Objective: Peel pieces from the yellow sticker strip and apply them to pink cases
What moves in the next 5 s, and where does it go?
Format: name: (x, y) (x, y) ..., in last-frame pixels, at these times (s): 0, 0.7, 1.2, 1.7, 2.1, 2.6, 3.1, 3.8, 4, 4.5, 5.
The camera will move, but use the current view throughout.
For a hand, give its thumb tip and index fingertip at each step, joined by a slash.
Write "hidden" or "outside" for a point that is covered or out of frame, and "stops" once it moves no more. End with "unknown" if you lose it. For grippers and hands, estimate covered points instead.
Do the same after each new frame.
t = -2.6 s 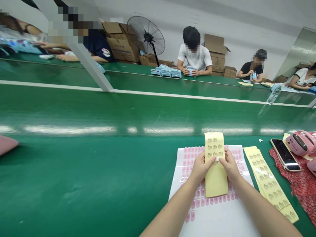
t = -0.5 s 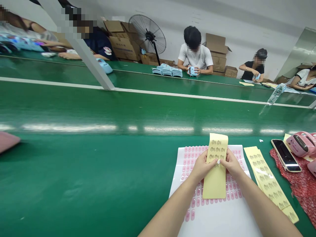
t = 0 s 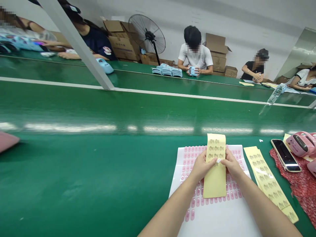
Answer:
yellow sticker strip: (215, 166) (216, 165) (217, 168) (219, 166) (218, 169) (219, 169) (218, 169) (218, 168) (219, 164) (219, 163) (215, 159)
left hand: (219, 158)/(217, 152) (219, 157)/(216, 152) (220, 162)/(219, 154) (214, 158)/(214, 153) (216, 160)/(215, 161) (216, 160)/(216, 162) (216, 160)/(215, 162) (216, 158)/(213, 155) (207, 149)/(203, 144) (213, 153)/(209, 146) (211, 150)/(204, 144)
right hand: (219, 161)/(218, 149) (218, 161)/(217, 150) (220, 154)/(215, 152) (221, 152)/(218, 156) (220, 154)/(216, 159) (220, 155)/(214, 160) (219, 155)/(217, 165) (221, 153)/(216, 157) (225, 150)/(220, 153) (226, 150)/(220, 151) (219, 153)/(217, 154)

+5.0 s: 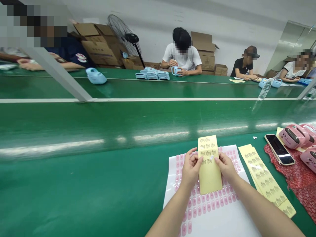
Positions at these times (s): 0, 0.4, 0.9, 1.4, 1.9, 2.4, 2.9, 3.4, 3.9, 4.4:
yellow sticker strip: (209, 165) (211, 167) (212, 171) (211, 171) (209, 171) (211, 169) (211, 166) (208, 170) (210, 165) (210, 168)
left hand: (204, 155)/(197, 149) (208, 161)/(207, 156) (210, 162)/(210, 163) (209, 162)/(209, 164) (208, 163)/(208, 165) (206, 159)/(204, 159) (205, 157)/(199, 150) (203, 156)/(198, 150) (208, 161)/(209, 158) (210, 163)/(212, 158)
right hand: (214, 157)/(212, 159) (213, 159)/(212, 162) (213, 162)/(215, 167) (213, 163)/(217, 168) (212, 163)/(216, 169) (213, 160)/(214, 165) (216, 156)/(215, 161) (213, 160)/(210, 161) (214, 158)/(213, 162) (214, 158)/(213, 164)

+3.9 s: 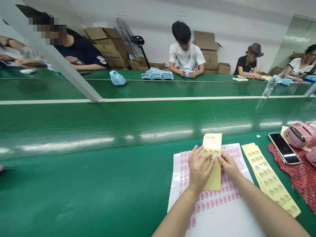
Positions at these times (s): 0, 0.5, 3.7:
yellow sticker strip: (212, 163) (213, 165) (212, 173)
right hand: (216, 156)/(215, 160) (217, 156)/(216, 162) (215, 168)/(215, 171)

